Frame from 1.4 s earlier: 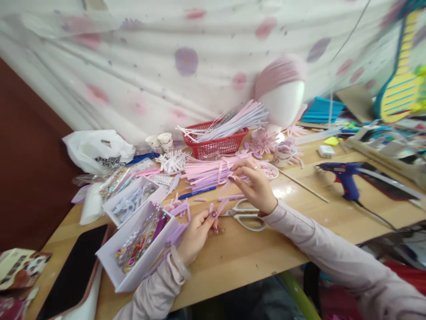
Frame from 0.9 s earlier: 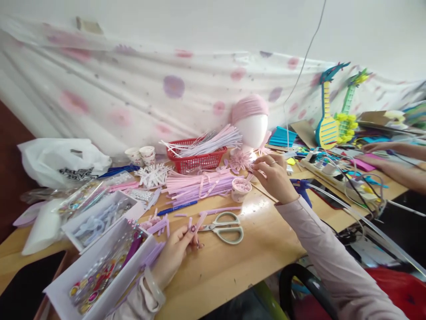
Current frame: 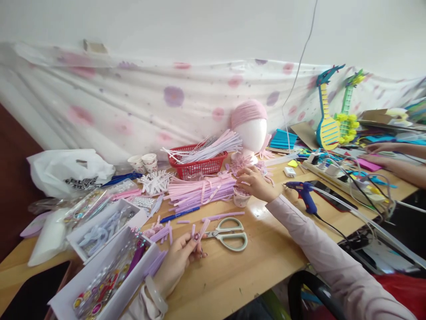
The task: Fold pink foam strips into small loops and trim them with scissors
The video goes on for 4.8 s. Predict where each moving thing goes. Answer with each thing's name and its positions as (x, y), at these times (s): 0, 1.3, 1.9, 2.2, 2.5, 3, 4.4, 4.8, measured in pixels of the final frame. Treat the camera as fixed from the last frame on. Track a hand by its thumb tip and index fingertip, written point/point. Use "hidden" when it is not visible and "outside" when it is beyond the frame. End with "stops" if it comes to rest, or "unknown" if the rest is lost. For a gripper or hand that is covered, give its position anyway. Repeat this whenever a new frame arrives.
left hand: (201, 237)/(198, 248) (199, 234)/(200, 238) (204, 241)/(206, 253) (205, 241)/(207, 254) (201, 236)/(205, 249) (203, 238)/(208, 253) (210, 261)/(208, 263) (208, 256)/(209, 262)
right hand: (236, 184)/(237, 185) (243, 183)/(238, 192) (196, 231)/(200, 235) (198, 229)/(203, 233) (202, 221)/(200, 229) (198, 229)/(201, 235) (201, 243)/(203, 243) (200, 245)/(203, 242)

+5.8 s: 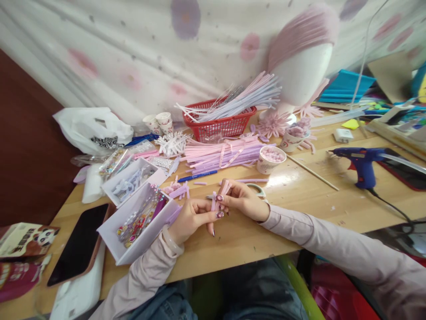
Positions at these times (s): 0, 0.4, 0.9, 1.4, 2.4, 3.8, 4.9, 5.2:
left hand: (222, 215)/(222, 220) (222, 215)/(217, 221) (221, 216)/(219, 222) (227, 217)/(230, 219) (218, 210)/(219, 210) (223, 218)/(218, 217) (224, 215)/(224, 221) (222, 221)/(224, 217)
right hand: (218, 200)/(224, 200) (223, 190)/(228, 191) (217, 205)/(211, 201) (216, 203)/(220, 207) (217, 199)/(220, 202) (217, 206)/(220, 207) stops

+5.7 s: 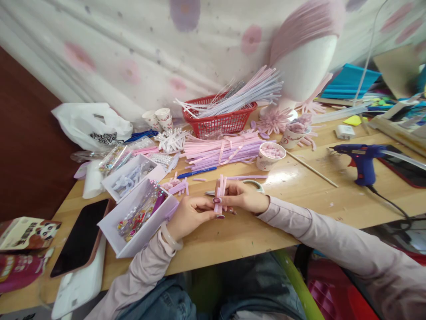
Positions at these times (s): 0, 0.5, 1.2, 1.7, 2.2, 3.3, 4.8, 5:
scissors with pale handles: (237, 192) (237, 192) (237, 192) (237, 192) (237, 192) (229, 193) (243, 184) (236, 192)
bunch of short pink strips: (220, 196) (219, 194) (219, 198) (217, 198) (203, 183) (203, 184) (195, 181) (202, 185)
left hand: (220, 214)/(221, 213) (222, 219)/(221, 213) (223, 216)/(222, 216) (224, 212)/(224, 213) (213, 190)/(217, 190) (214, 191)/(220, 193) (202, 193)/(210, 194) (210, 197)/(213, 201)
right hand: (214, 202)/(218, 201) (215, 202)/(219, 200) (215, 199)/(220, 198) (214, 205)/(220, 202) (209, 209)/(210, 182) (214, 205)/(213, 180) (251, 195)/(239, 187) (235, 205)/(227, 193)

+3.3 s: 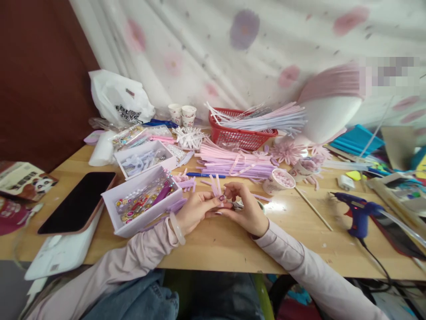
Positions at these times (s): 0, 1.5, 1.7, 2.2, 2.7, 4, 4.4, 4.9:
scissors with pale handles: (238, 204) (257, 200) (249, 205) (247, 211) (248, 213) (242, 210) stops
bunch of short pink strips: (216, 188) (212, 183) (217, 189) (224, 202) (223, 203) (230, 205) (234, 201) (236, 199)
left hand: (228, 198)/(229, 202) (219, 196)/(222, 199) (225, 203)/(223, 208) (230, 216)/(227, 223) (228, 217)/(226, 224) (235, 213)/(236, 220) (237, 206)/(240, 206) (235, 204)/(236, 199)
right hand: (219, 211)/(226, 188) (268, 213)/(252, 202) (250, 217)/(238, 204) (251, 224)/(244, 212) (248, 223)/(247, 214) (241, 206)/(233, 196) (244, 200)/(242, 202) (249, 195)/(244, 195)

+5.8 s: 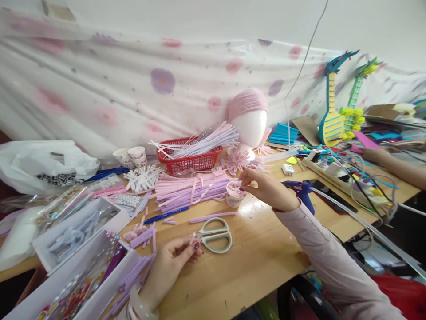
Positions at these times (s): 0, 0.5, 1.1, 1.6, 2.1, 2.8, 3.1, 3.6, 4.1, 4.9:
paper cup of pink pieces: (235, 193) (235, 193) (235, 193) (235, 193) (235, 193) (234, 203) (233, 208) (234, 209) (239, 197) (248, 197)
bunch of short pink strips: (193, 239) (194, 238) (193, 235) (180, 237) (182, 235) (174, 238) (173, 237) (169, 234) stops
left hand: (199, 245)/(202, 245) (199, 241)/(202, 248) (196, 237)/(201, 246) (188, 237)/(199, 246) (184, 239)/(191, 244) (177, 244)/(176, 226) (177, 243)/(173, 226) (175, 238)/(169, 224) (173, 236)/(172, 224) (172, 244)/(178, 228)
right hand: (242, 186)/(240, 182) (239, 190)/(237, 187) (235, 188)/(235, 183) (178, 232)/(183, 232) (199, 206)/(202, 196) (228, 210)/(238, 186) (224, 218)/(234, 191) (223, 220)/(233, 195) (229, 200)/(244, 181) (239, 195)/(250, 175)

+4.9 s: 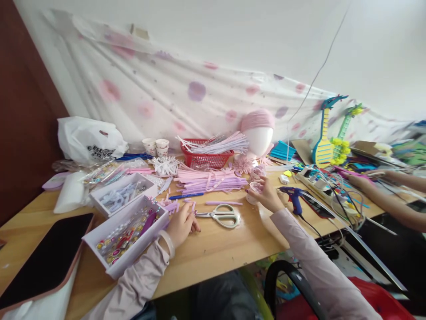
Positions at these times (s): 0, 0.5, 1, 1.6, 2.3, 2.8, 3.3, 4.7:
long pink strips: hidden hidden hidden hidden hidden (189, 157) (193, 127) (211, 182)

